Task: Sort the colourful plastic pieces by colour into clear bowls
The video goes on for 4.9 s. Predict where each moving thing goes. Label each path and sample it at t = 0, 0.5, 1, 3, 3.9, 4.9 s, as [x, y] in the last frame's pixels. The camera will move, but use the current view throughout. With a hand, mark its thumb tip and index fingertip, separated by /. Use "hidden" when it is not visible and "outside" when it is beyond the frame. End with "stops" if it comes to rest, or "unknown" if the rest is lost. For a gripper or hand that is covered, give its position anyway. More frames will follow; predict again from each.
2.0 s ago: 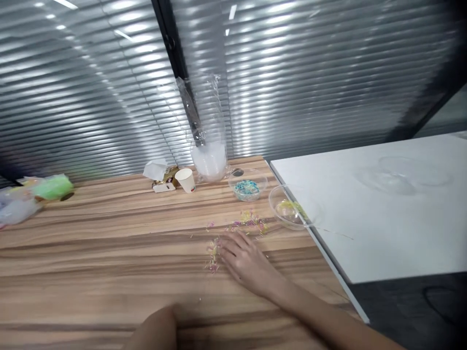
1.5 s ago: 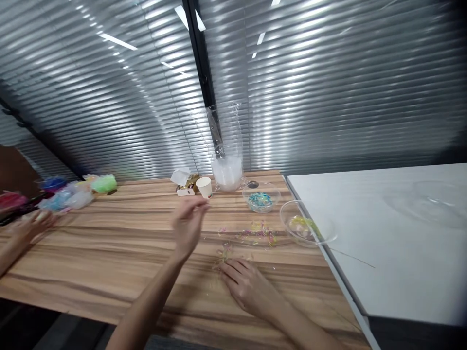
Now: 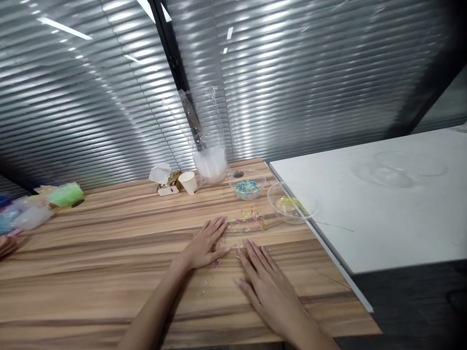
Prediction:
left hand: [227, 250]/[230, 223] [224, 247]/[225, 221] [224, 247]/[225, 221] [241, 215]/[246, 218] [239, 214]/[245, 210] [249, 214]/[254, 217]
right hand: [239, 280]/[236, 252] [241, 279]/[242, 250] [241, 277]/[245, 246] [273, 278]/[265, 252] [274, 274]/[265, 250] [272, 273]/[263, 252]

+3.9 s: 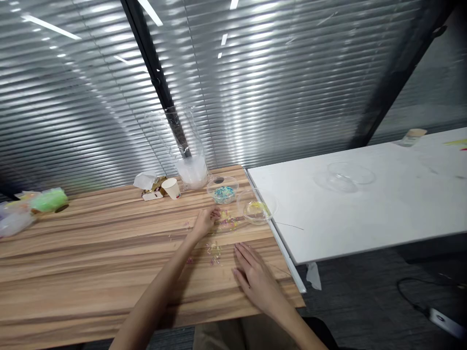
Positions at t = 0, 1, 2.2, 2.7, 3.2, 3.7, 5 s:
small heap of yellow and pink plastic pieces: [214, 252] [214, 252] [214, 252] [214, 252] [214, 252] [214, 252] [195, 255]
pinch of yellow plastic pieces: [218, 213] [224, 214] [227, 214] [229, 214] [230, 199] [254, 206] [254, 208]
left hand: [216, 218]/[221, 214] [224, 218]/[229, 221] [225, 217]/[230, 219] [228, 218]/[231, 221] [228, 202]/[234, 205] [253, 205]/[254, 209] [195, 269]/[193, 243]
right hand: [238, 268]/[233, 249] [237, 268]/[232, 250] [237, 269]/[231, 250] [237, 269]/[230, 251] [236, 269]/[230, 251] [237, 270]/[231, 252] [216, 262]/[212, 237]

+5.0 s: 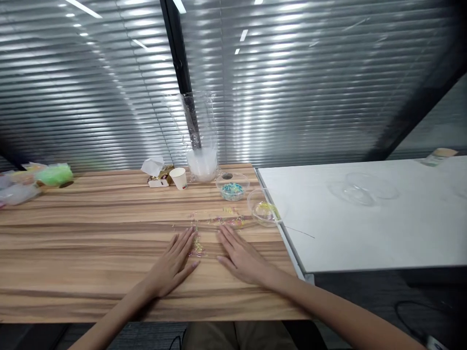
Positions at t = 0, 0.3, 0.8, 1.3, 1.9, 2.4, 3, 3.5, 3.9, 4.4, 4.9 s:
small heap of yellow and pink plastic pieces: [198, 248] [196, 241] [194, 230] stops
left hand: [196, 262]/[197, 235] [217, 230]/[215, 210] [232, 237]/[240, 226] [228, 233]/[233, 215] [231, 237]/[238, 221] [233, 238]/[242, 221] [233, 238]/[240, 222] [232, 237]/[239, 226] [236, 240]/[242, 220] stops
right hand: [219, 258]/[217, 232] [236, 251]/[237, 226] [236, 250]/[236, 227] [249, 239]/[240, 234] [249, 239]/[242, 232] [246, 241]/[238, 232] [246, 240]/[239, 235] [244, 240]/[242, 226] [242, 240]/[240, 226] [241, 234]/[236, 223] [240, 237]/[235, 223]

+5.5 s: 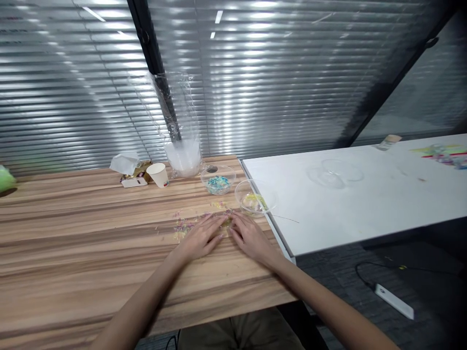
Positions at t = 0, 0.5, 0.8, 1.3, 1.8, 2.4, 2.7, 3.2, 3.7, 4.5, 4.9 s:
left hand: [223, 237]/[230, 219] [219, 235]/[227, 230] [219, 235]/[227, 230] [220, 235]/[230, 226] stops

